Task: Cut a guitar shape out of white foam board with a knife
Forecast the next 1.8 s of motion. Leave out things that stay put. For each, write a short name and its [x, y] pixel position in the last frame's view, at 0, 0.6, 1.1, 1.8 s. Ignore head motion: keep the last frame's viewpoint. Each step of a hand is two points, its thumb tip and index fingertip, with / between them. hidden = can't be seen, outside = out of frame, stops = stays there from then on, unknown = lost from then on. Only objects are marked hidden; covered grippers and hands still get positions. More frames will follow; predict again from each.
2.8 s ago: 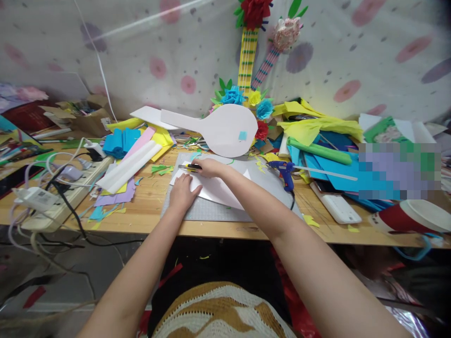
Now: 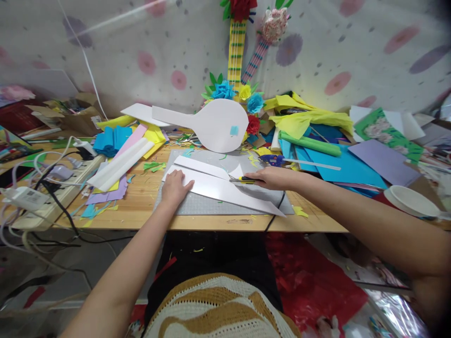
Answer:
black and yellow utility knife: [250, 180] [242, 167] [248, 169] [248, 169]
large white foam board piece: [214, 189] [215, 189] [211, 189] [175, 199]
narrow white foam board strip: [202, 167] [202, 167] [200, 166] [205, 157]
left hand: [192, 181]/[186, 178] [188, 178]/[185, 172] [197, 185]/[195, 174] [174, 159]/[172, 149]
right hand: [254, 182]/[243, 178] [244, 170]/[244, 162] [214, 175]/[214, 164] [217, 171]/[216, 157]

